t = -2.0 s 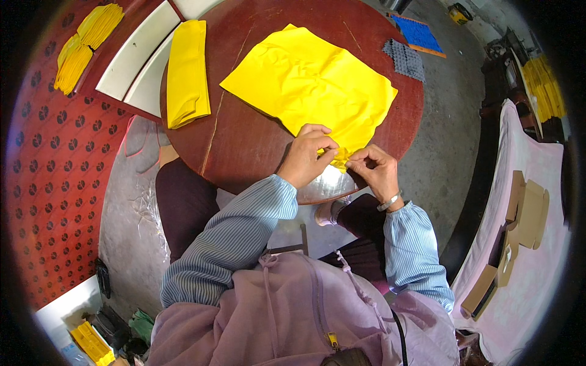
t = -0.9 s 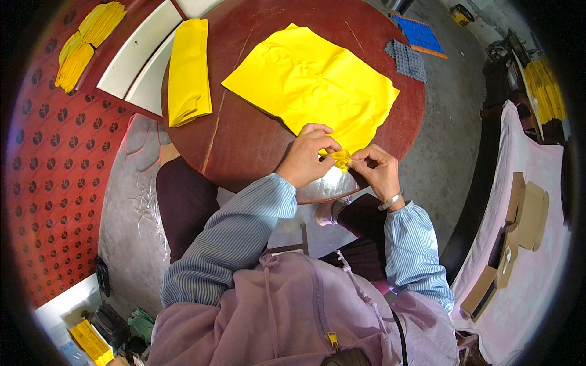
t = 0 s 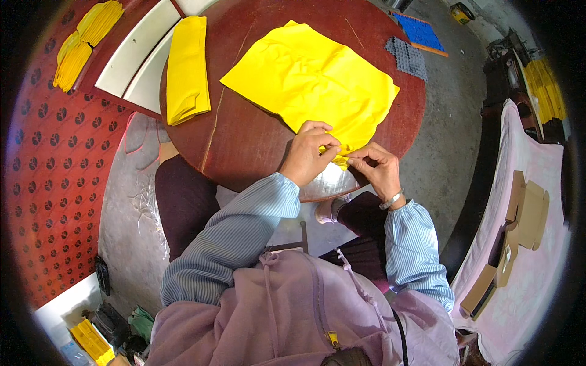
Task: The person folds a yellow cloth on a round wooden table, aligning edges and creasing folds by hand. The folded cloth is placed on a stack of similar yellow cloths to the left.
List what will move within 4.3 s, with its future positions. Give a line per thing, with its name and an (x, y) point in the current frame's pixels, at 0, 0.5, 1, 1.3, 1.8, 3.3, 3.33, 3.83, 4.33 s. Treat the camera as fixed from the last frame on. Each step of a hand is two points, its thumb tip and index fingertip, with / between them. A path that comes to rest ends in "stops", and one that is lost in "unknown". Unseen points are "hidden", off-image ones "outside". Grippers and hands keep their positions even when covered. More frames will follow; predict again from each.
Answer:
right hand: (351, 161)/(353, 158) (350, 161)/(354, 157) (396, 113)/(394, 109) (407, 76)/(412, 63) (395, 113)/(396, 112) (351, 162)/(354, 153) stops

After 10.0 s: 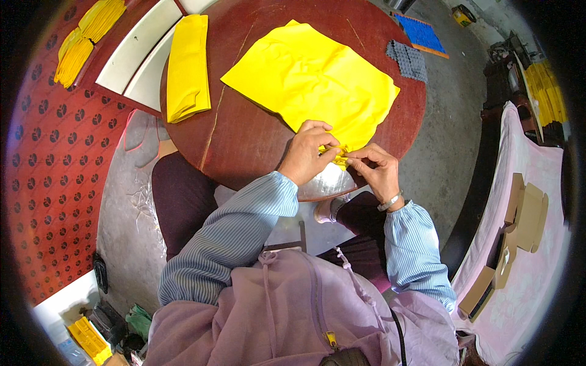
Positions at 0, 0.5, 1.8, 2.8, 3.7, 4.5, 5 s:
right hand: (349, 161)/(351, 156) (348, 162)/(352, 158) (382, 139)/(382, 133) (352, 158)/(352, 153) stops

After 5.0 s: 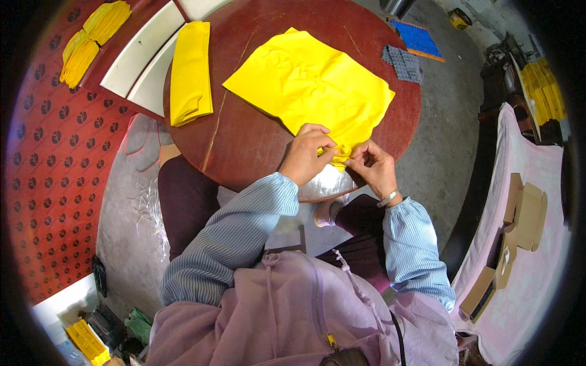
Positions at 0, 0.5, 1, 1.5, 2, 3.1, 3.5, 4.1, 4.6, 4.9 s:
yellow cloth: (312, 91) (313, 91) (312, 91) (312, 91) (311, 89) (321, 89) (318, 87) (313, 109) stops
left hand: (333, 153)/(330, 149) (333, 152)/(330, 149) (333, 152)/(330, 148) (333, 153)/(330, 150) (332, 154)/(329, 147) (320, 136)/(317, 135) (328, 148)/(326, 140) (317, 165)/(321, 141) (253, 149)/(261, 110) (246, 119)/(236, 97)
right hand: (347, 162)/(350, 154) (348, 163)/(350, 159) (349, 162)/(351, 158) (348, 161)/(350, 158) (354, 158)/(354, 152) (347, 148)/(357, 129) (334, 154)/(337, 140) (365, 171)/(364, 158) (373, 154)/(376, 151) (376, 147)/(379, 144)

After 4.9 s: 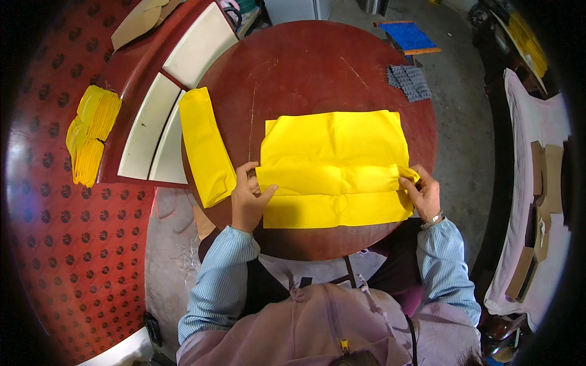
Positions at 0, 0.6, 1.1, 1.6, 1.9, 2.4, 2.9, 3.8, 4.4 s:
yellow cloth: (334, 161) (333, 161) (333, 161) (333, 160) (336, 160) (335, 155) (338, 140) (324, 96) (325, 107)
wrinkled yellow cloth pile: (337, 211) (337, 211) (337, 211) (337, 211) (337, 211) (337, 211) (388, 196) (335, 142) (311, 100)
left hand: (274, 186)/(258, 165) (272, 185)/(253, 169) (270, 185)/(250, 166) (269, 185)/(251, 166) (284, 175)/(298, 157) (335, 172)/(306, 143) (330, 170)/(308, 142) (312, 126)/(281, 97) (299, 141)/(273, 123)
right hand: (402, 180)/(404, 175) (404, 175)/(409, 176) (402, 173)/(410, 179) (399, 171)/(404, 170) (397, 167)/(401, 164) (396, 161)/(401, 159) (331, 175)/(337, 149) (373, 121)/(372, 97) (389, 137)/(382, 126)

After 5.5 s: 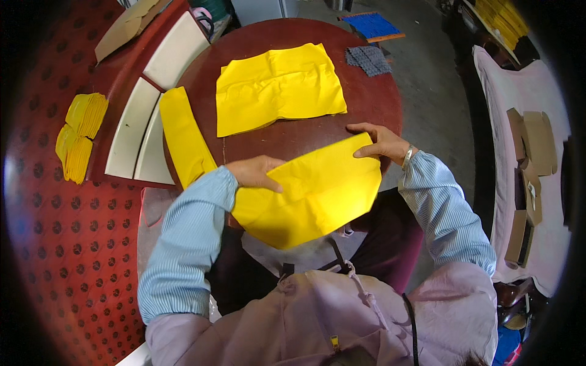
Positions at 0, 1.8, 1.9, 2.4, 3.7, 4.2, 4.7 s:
yellow cloth: (311, 192) (310, 181) (321, 172) (302, 186) (308, 184) (304, 170) (303, 171)
left hand: (282, 192)/(294, 176) (300, 199)/(269, 165) (320, 185)/(291, 150) (286, 193)/(253, 167) (281, 220)/(290, 194) (261, 212)/(251, 191) (245, 198)/(229, 192)
right hand: (352, 154)/(349, 129) (345, 154)/(350, 127) (345, 153)/(350, 126) (347, 154)/(350, 126) (380, 181)/(368, 173) (378, 159)/(378, 157) (376, 153)/(380, 154)

